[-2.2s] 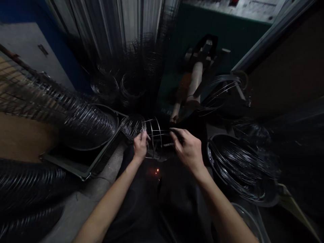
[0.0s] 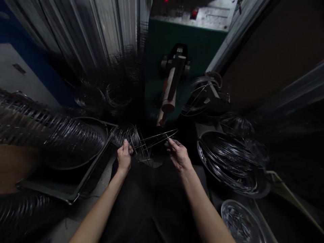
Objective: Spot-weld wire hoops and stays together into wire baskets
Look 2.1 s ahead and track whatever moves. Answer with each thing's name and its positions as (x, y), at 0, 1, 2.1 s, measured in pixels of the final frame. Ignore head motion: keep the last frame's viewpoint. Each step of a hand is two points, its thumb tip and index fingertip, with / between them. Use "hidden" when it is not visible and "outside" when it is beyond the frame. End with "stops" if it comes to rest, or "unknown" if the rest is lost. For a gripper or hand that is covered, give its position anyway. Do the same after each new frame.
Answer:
short wire stay: (169, 138) (163, 130) (161, 125)
left hand: (126, 140)/(127, 151) (126, 130)/(127, 142) (126, 126)/(126, 139)
right hand: (168, 138)/(170, 139) (162, 129)/(166, 131) (190, 161)/(190, 161)

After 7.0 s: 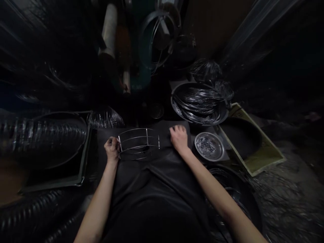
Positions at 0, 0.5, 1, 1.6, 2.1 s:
round wire basket frame: (139, 143) (139, 147) (142, 142) (144, 129) (136, 138)
left hand: (116, 137)/(117, 142) (120, 143)/(120, 147) (133, 137)/(132, 130) (132, 138)/(123, 123) (138, 143)/(136, 129)
right hand: (172, 134)/(170, 133) (176, 175)/(171, 166) (192, 120)/(191, 117) (175, 132)/(175, 130) (188, 110)/(194, 104)

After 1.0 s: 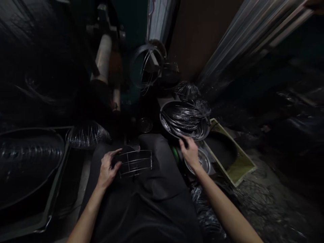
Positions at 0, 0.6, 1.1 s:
round wire basket frame: (135, 163) (136, 147) (128, 158)
left hand: (125, 157)/(124, 148) (123, 158)/(113, 141) (130, 163)/(127, 147)
right hand: (183, 137)/(182, 133) (167, 148)/(167, 145) (178, 125)/(183, 119)

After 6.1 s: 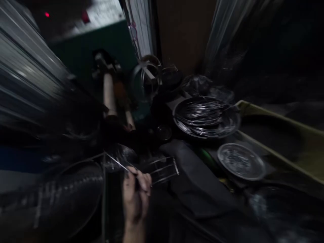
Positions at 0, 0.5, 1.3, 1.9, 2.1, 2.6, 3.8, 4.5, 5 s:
round wire basket frame: (159, 170) (159, 170) (157, 171) (140, 149) (135, 148) (133, 145) (130, 147) (156, 175) (148, 182)
curved wire handle hoop: (123, 166) (140, 147) (141, 150) (127, 133) (126, 135) (126, 132) (126, 132) (141, 147) (133, 157)
left hand: (126, 174)/(129, 175) (162, 185)/(168, 185) (149, 182)/(143, 167) (132, 158)/(125, 147) (130, 157)/(122, 145) (127, 153)/(120, 140) (126, 152)/(117, 142) (150, 185)/(139, 171) (177, 175)/(173, 157)

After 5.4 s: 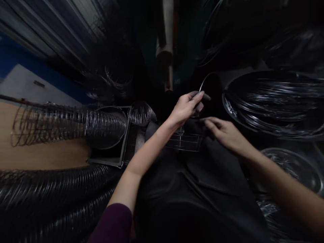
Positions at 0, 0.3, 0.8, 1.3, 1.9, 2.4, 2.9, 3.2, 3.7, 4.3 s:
round wire basket frame: (181, 141) (181, 141) (179, 137) (169, 111) (167, 102) (159, 99) (158, 99) (157, 99) (161, 104) (176, 142)
curved wire handle hoop: (176, 109) (176, 109) (173, 112) (169, 87) (169, 81) (159, 74) (158, 74) (157, 72) (163, 80) (164, 117)
curved wire handle hoop: (209, 76) (199, 99) (182, 110) (178, 82) (178, 81) (173, 81) (173, 83) (172, 82) (175, 80) (168, 115)
left hand: (205, 90)/(210, 99) (170, 100)/(172, 99) (171, 142)/(168, 128) (164, 119)/(161, 101) (163, 110)/(161, 91) (158, 108)/(155, 90) (156, 107)/(153, 88) (155, 107)/(153, 88) (154, 111)/(155, 91) (157, 135)/(153, 110)
right hand: (203, 117)/(202, 121) (194, 107)/(195, 110) (176, 109)/(179, 109) (170, 78)/(175, 81) (173, 67)/(179, 70) (166, 64)/(172, 68) (165, 66)/(170, 68) (164, 67)/(170, 69) (168, 56)/(175, 60) (181, 132)/(178, 128)

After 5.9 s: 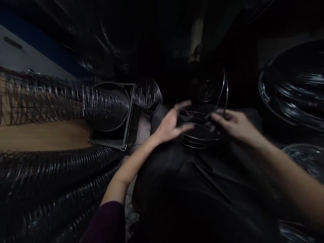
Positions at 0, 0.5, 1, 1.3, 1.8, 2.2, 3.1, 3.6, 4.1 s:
round wire basket frame: (200, 130) (202, 116) (202, 77) (200, 74) (197, 73) (197, 74) (189, 73) (189, 76) (189, 89)
curved wire handle hoop: (223, 88) (220, 67) (216, 31) (206, 45) (205, 37) (207, 40) (194, 42) (194, 45) (195, 57)
curved wire handle hoop: (227, 89) (225, 67) (231, 23) (225, 24) (220, 24) (219, 37) (210, 33) (210, 36) (213, 53)
left hand: (199, 126)/(197, 104) (196, 122)/(193, 102) (193, 87)/(191, 65) (193, 83)/(188, 61) (193, 75)/(188, 51) (190, 73)/(185, 52) (180, 74)/(172, 56) (179, 74)/(171, 56) (176, 102)/(175, 76)
right hand: (206, 112)/(205, 116) (203, 91)/(210, 90) (201, 37)/(219, 36) (195, 35)/(211, 33) (194, 29)/(212, 24) (214, 16)/(224, 18) (197, 16)/(213, 15) (200, 31)/(209, 19) (219, 20)/(227, 25)

